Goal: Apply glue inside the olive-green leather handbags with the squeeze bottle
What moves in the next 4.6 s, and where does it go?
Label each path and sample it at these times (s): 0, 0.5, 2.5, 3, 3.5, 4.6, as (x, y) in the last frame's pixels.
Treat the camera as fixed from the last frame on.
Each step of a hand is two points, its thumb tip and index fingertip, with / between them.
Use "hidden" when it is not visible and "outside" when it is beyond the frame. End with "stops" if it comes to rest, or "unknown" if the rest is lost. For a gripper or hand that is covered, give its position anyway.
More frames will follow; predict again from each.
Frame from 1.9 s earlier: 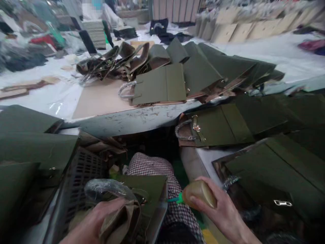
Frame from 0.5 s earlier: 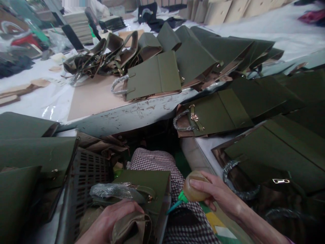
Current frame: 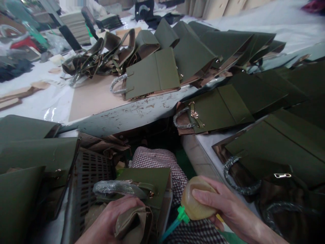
yellow glue squeeze bottle with green nozzle: (198, 199) (199, 198) hidden hidden (173, 193) (163, 179)
olive-green leather handbag: (138, 201) (137, 201) hidden hidden (96, 237) (97, 200)

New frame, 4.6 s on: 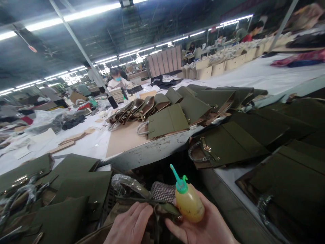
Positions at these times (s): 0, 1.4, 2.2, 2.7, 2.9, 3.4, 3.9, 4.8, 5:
yellow glue squeeze bottle with green nozzle: (189, 202) (186, 209) (178, 197) (193, 193) (193, 188) (181, 186) (173, 193) (164, 201) (164, 202)
olive-green leather handbag: (145, 218) (137, 218) (144, 217) (142, 219) (136, 218) (125, 222) (121, 225) stops
left hand: (147, 225)/(149, 212) (122, 214)/(127, 214) (143, 214)/(142, 205) (130, 205)/(125, 207) (119, 200)/(110, 199) (103, 215)/(99, 204) (117, 210)/(116, 199) stops
right hand: (188, 186)/(177, 193) (183, 185)/(169, 195) (176, 179)/(159, 188) (192, 181)/(186, 192) (192, 183)/(188, 173) (176, 185)/(177, 167) (168, 204)/(170, 174) (159, 216)/(160, 187) (163, 218)/(163, 188)

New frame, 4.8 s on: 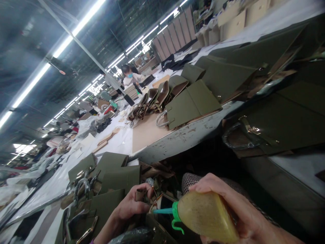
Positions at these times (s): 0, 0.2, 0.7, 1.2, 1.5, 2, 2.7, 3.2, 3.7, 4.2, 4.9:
yellow glue squeeze bottle with green nozzle: (205, 216) (205, 216) (206, 213) (210, 209) (209, 207) (212, 206) (249, 177) (234, 173) (239, 177) (255, 187) (290, 206)
olive-green leather handbag: (155, 229) (155, 228) (154, 227) (157, 226) (158, 224) (160, 221) (187, 212) (194, 219) (195, 223) (198, 226) (202, 231)
left hand: (148, 212)/(145, 200) (150, 211)/(145, 198) (149, 210)/(147, 198) (151, 207)/(148, 197) (151, 208)/(148, 197) (154, 205)/(150, 196) (178, 186)/(180, 179) (183, 185)/(185, 179) (182, 185)/(184, 180) (183, 185)/(185, 180) (186, 187)/(187, 182)
right hand: (200, 234)/(195, 195) (207, 238)/(199, 197) (202, 227)/(201, 195) (205, 218)/(207, 188) (203, 217)/(205, 188) (210, 214)/(209, 188) (244, 176)/(244, 159) (226, 175)/(228, 156) (231, 179)/(233, 161) (243, 189)/(244, 172) (273, 207)/(271, 185)

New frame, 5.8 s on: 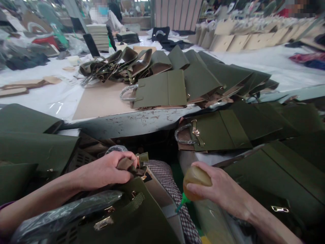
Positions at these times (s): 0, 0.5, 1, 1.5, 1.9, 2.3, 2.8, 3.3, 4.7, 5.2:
yellow glue squeeze bottle with green nozzle: (196, 184) (195, 176) (172, 177) (164, 171) (166, 173) (167, 174) (171, 174) (172, 172) (165, 154) (159, 150)
olive-green leather handbag: (128, 216) (111, 205) (107, 196) (107, 197) (107, 198) (108, 197) (108, 198) (109, 198) (119, 179) (117, 179)
left hand: (129, 177)/(132, 172) (103, 169)/(107, 161) (116, 165)/(119, 159) (113, 166)/(115, 160) (112, 168)/(114, 161) (114, 167)/(115, 161) (114, 168)/(114, 162) (113, 168)/(113, 162) (125, 153)/(126, 149) (125, 153)/(127, 150)
right hand: (190, 184)/(192, 177) (194, 170)/(192, 162) (170, 174)/(177, 165) (159, 170)/(168, 162) (161, 171)/(168, 165) (163, 172)/(169, 166) (166, 171)/(172, 166) (178, 164)/(169, 166) (160, 156)/(168, 147) (153, 150)/(162, 143)

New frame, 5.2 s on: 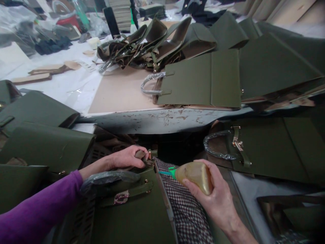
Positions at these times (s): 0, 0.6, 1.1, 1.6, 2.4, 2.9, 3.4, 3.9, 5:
yellow glue squeeze bottle with green nozzle: (193, 176) (192, 176) (194, 185) (196, 191) (199, 193) (200, 200) (214, 216) (213, 231) outside
olive-green leather handbag: (132, 206) (131, 207) (132, 210) (134, 211) (135, 212) (134, 214) (131, 233) outside outside
left hand: (143, 167)/(145, 161) (143, 168)/(146, 162) (143, 169)/(146, 163) (145, 169)/(147, 163) (146, 170)/(147, 164) (146, 171)/(147, 165) (141, 181)/(140, 174) (137, 215)/(134, 211) outside
right hand: (185, 176)/(195, 164) (183, 176)/(192, 163) (184, 186)/(191, 173) (186, 192)/(191, 178) (189, 194)/(195, 178) (190, 201)/(195, 185) (204, 216)/(207, 197) (204, 235)/(204, 210) outside/(210, 238)

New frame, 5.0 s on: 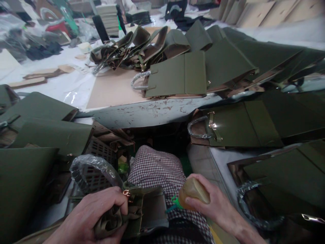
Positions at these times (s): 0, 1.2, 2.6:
yellow glue squeeze bottle with green nozzle: (193, 193) (196, 186) (193, 199)
left hand: (120, 217)/(120, 221) (115, 209)/(118, 212) (117, 211)/(117, 215)
right hand: (188, 197)/(187, 182) (193, 182)/(192, 178) (189, 211)/(185, 188)

